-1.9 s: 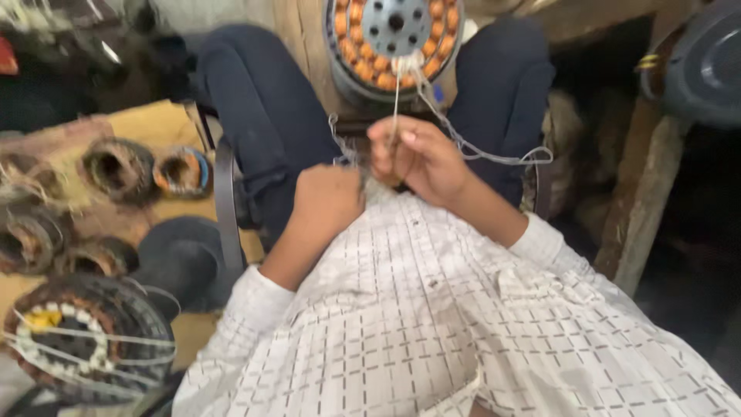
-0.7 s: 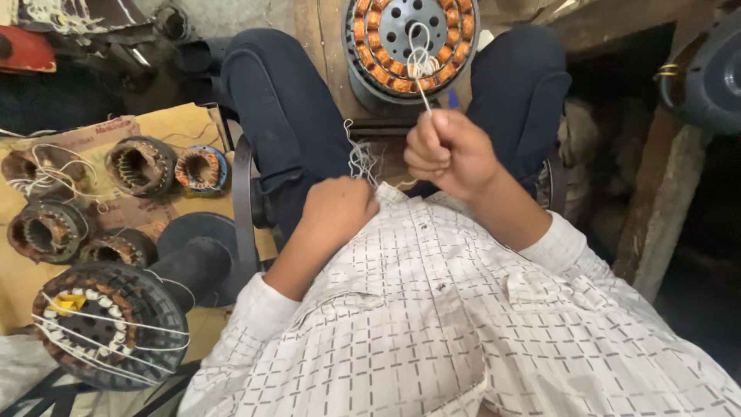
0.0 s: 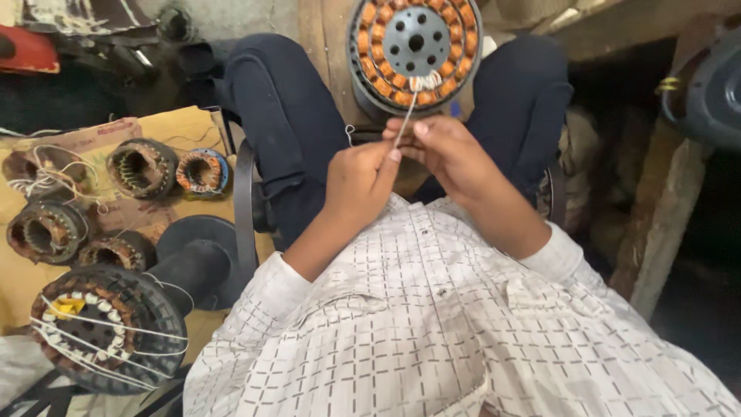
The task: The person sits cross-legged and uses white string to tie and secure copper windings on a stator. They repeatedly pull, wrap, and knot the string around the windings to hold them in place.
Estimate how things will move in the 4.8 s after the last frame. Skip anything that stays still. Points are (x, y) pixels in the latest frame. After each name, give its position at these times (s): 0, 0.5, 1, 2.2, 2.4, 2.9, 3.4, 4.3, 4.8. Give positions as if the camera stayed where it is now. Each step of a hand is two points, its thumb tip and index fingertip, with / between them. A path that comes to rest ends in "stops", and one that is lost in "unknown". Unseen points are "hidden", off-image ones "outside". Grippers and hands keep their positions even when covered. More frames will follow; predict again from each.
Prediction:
long white string: (398, 139) (413, 154) (380, 173) (401, 130) (479, 129) (490, 148) (496, 134) (475, 129) (477, 132)
left hand: (399, 154)/(396, 160) (411, 169)/(396, 176) (397, 184)/(380, 187) (295, 173)/(284, 178) (409, 183)/(399, 175) (437, 186)/(416, 175) (416, 170)/(400, 169) (382, 141)/(370, 144) (397, 159)/(382, 158)
right hand: (420, 126)/(392, 131) (435, 101)/(447, 130) (390, 223)/(389, 154) (512, 124)/(553, 98) (417, 180)/(415, 148) (416, 224)/(428, 160) (433, 172)/(445, 127) (500, 99)/(490, 101) (460, 115)/(450, 118)

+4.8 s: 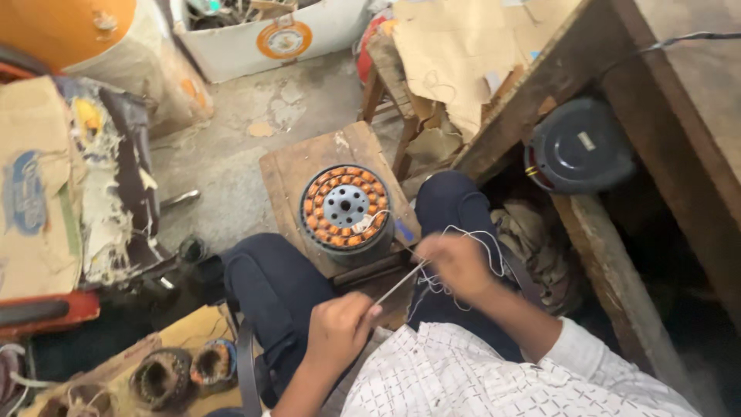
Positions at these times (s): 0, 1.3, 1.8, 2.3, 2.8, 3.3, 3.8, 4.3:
left hand: (380, 307)/(368, 311) (296, 306)/(237, 299) (218, 262)/(232, 283) (217, 262)/(231, 278) (377, 323)/(361, 282) (387, 323)/(380, 327) (392, 328)/(382, 326) (367, 327)/(354, 332)
right hand: (421, 252)/(415, 257) (398, 302)/(394, 301) (397, 304)/(392, 303) (407, 294)/(403, 295) (474, 233)/(473, 235) (418, 309)/(403, 294) (401, 354)/(383, 291) (430, 307)/(433, 260)

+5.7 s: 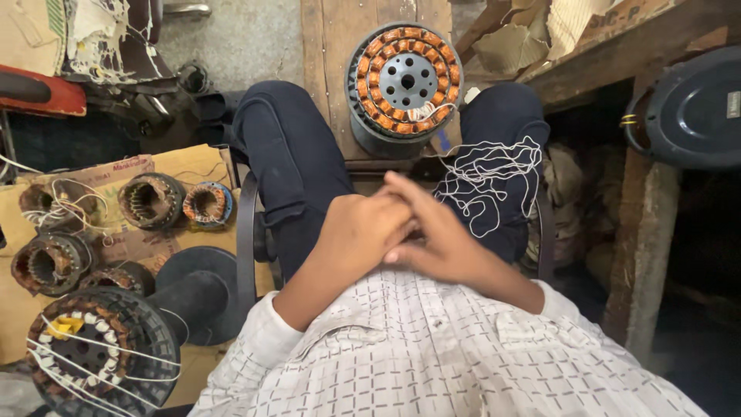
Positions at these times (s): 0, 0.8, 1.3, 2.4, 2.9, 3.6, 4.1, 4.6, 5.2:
long white string: (486, 176) (456, 193) (480, 178) (456, 204) (462, 202) (469, 192) (470, 192) (457, 196) (458, 196)
left hand: (417, 225)/(412, 218) (413, 168)/(414, 164) (382, 122)/(362, 92) (411, 151)/(401, 156) (404, 163)/(383, 163) (387, 139)/(380, 129) (390, 139)/(389, 129) (390, 141)/(391, 131) (392, 121)/(387, 103)
right hand: (392, 254)/(392, 183) (433, 154)/(435, 141) (459, 83)/(463, 71) (419, 141)/(417, 130) (436, 102)/(443, 104) (427, 102)/(430, 103) (428, 117)/(411, 110) (435, 135)/(435, 112) (444, 83)/(436, 82)

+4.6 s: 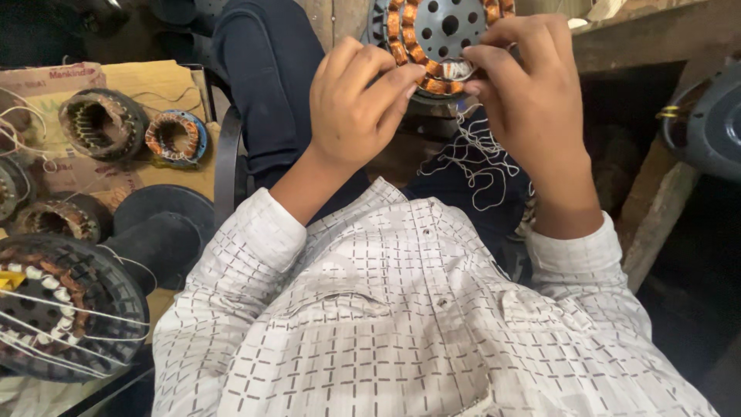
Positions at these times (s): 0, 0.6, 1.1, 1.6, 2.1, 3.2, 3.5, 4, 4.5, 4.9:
long white string: (477, 153) (480, 154) (487, 156) (487, 158) (487, 154) (492, 151) (494, 148) (485, 150) (481, 152) (487, 149)
left hand: (413, 82)/(418, 70) (424, 59)/(425, 37) (442, 54)/(434, 42) (399, 61)/(389, 60) (398, 68)/(388, 66) (413, 83)/(412, 73) (406, 84)/(416, 73) (407, 84)/(417, 70) (426, 80)/(420, 73) (432, 79)/(424, 70)
right hand: (465, 82)/(471, 54) (491, 21)/(484, 18) (477, 31)/(487, 43) (462, 38)/(463, 44) (461, 56)/(471, 59) (466, 58)/(474, 51) (463, 40)/(470, 37) (471, 46)/(462, 51) (462, 43)/(459, 50) (447, 52)/(452, 49)

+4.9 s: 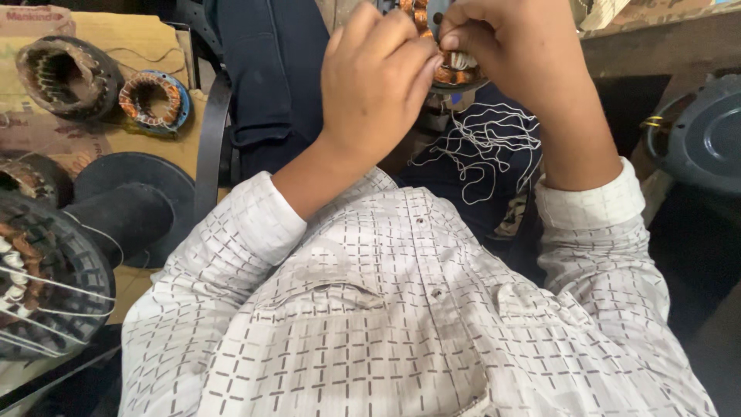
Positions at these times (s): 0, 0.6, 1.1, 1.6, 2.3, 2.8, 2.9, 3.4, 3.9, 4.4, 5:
long white string: (484, 141) (487, 138) (433, 115) (450, 119) (447, 130) (436, 128) (410, 130) (407, 136) (392, 128) (422, 123) (380, 125)
left hand: (436, 63)/(429, 52) (366, 140)/(367, 134) (368, 178)/(357, 175) (361, 188)/(357, 183) (384, 123)/(396, 114) (395, 144)/(407, 154) (404, 181)/(383, 198) (386, 200)/(377, 202) (360, 183)/(347, 184) (366, 159)/(363, 160) (371, 130)/(396, 137)
right hand: (452, 38)/(457, 35) (360, 209)/(369, 196) (423, 105)/(399, 108) (401, 146)/(377, 124) (386, 194)/(369, 198) (375, 185)/(374, 173) (380, 154)/(369, 128) (382, 151)/(367, 139) (404, 149)/(394, 177) (420, 144)/(401, 162) (372, 185)/(381, 186)

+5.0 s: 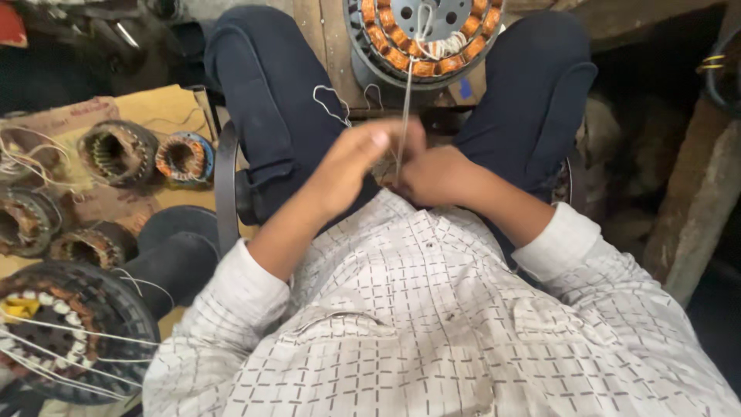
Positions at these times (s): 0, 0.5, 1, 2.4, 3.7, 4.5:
long white string: (403, 133) (406, 131) (448, 164) (395, 149) (442, 96) (513, 133)
left hand: (385, 140)/(414, 142) (382, 147)/(404, 121) (424, 187)/(403, 199) (411, 206)/(398, 202) (258, 81)/(253, 100) (355, 170)/(332, 176)
right hand: (405, 195)/(415, 194) (399, 149)/(422, 168) (518, 79)/(522, 127) (439, 195)/(431, 172) (696, 96)/(707, 90) (625, 88)/(601, 101)

